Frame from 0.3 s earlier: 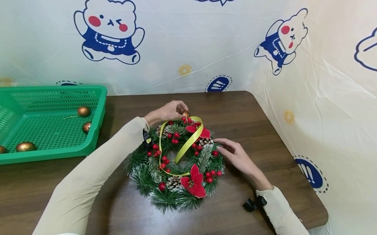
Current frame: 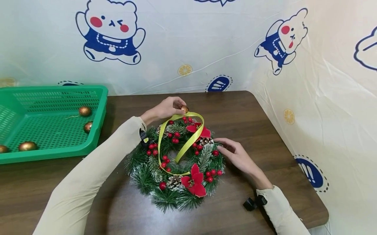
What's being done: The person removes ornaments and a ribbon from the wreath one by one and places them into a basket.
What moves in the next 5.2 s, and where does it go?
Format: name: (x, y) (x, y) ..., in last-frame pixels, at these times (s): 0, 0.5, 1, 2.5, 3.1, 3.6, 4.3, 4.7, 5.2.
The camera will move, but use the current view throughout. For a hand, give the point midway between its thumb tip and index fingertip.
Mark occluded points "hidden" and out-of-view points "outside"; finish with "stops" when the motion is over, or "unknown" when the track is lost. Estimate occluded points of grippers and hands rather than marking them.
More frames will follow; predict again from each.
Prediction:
gold ball ornament: (184, 110) (184, 108) (181, 106) (174, 107) (173, 110) (171, 110) (177, 107) (173, 106) (162, 102)
left hand: (180, 110) (179, 107) (177, 106) (170, 106) (168, 109) (168, 110) (172, 106) (169, 105) (157, 101)

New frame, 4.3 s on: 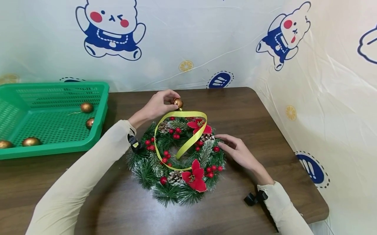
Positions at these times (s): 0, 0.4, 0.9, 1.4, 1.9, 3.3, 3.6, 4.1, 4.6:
gold ball ornament: (178, 103) (173, 102) (162, 99) (151, 98) (136, 105) (76, 127) (60, 126) (43, 127) (46, 128)
left hand: (173, 103) (169, 102) (157, 97) (146, 96) (132, 101) (72, 125) (57, 125) (40, 125) (44, 126)

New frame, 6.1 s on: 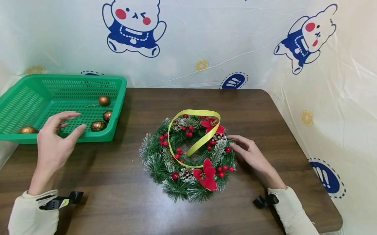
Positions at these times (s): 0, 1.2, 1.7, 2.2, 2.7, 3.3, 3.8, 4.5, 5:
left hand: (75, 120) (97, 120) (130, 126) (162, 129) (168, 135) (172, 140) (169, 137) (162, 135) (160, 134)
right hand: (223, 141) (224, 141) (225, 133) (212, 119) (209, 118) (211, 118) (209, 120) (218, 117) (225, 111)

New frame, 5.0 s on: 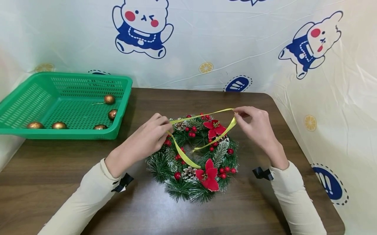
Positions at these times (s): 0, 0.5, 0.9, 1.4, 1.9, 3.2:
yellow satin ribbon: (201, 115) (202, 108) (199, 100) (187, 94) (163, 87) hidden
left hand: (164, 134) (157, 126) (151, 120) (136, 116) (111, 119) unknown
right hand: (230, 113) (239, 105) (236, 105) (225, 99) (200, 87) unknown

